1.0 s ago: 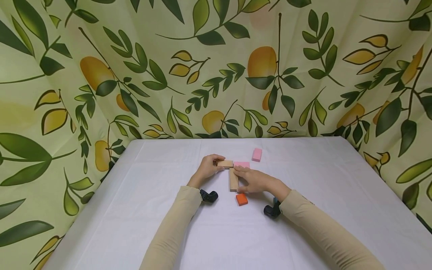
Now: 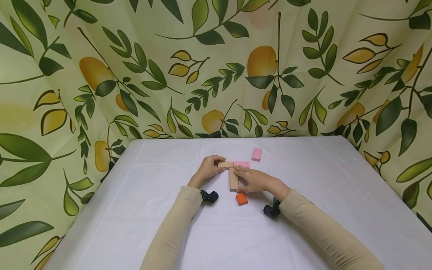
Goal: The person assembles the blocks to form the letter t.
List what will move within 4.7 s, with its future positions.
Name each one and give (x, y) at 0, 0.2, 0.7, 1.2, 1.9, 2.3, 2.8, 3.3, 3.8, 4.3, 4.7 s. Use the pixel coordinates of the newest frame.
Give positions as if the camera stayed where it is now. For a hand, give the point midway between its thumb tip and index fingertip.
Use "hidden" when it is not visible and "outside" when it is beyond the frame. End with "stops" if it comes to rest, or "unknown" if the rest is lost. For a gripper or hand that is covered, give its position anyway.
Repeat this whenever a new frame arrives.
left hand: (227, 165) (227, 165) (227, 166) (226, 166) (226, 167) (226, 168) (229, 171) (233, 172) (238, 175) stops

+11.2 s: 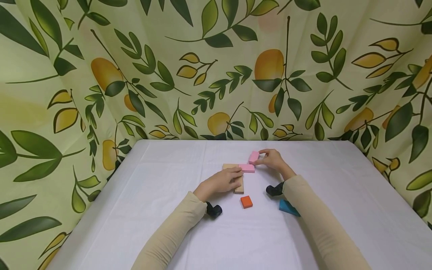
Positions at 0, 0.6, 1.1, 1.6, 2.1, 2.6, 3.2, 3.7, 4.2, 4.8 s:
pink rectangular block: (254, 157) (251, 157) (249, 157) (246, 156) (244, 156) (242, 156) stops
right hand: (259, 158) (257, 158) (254, 157) (252, 157) (250, 157) (248, 157) stops

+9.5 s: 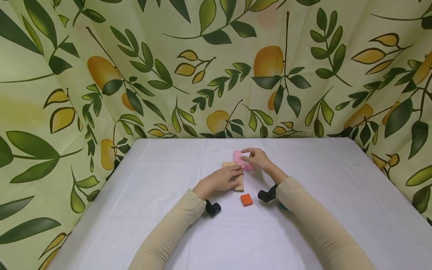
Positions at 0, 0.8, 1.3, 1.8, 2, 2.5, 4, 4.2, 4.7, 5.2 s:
right hand: (243, 156) (241, 162) (242, 166) (243, 170) (243, 171) (245, 176) (249, 192) (250, 193) (250, 198) (252, 202)

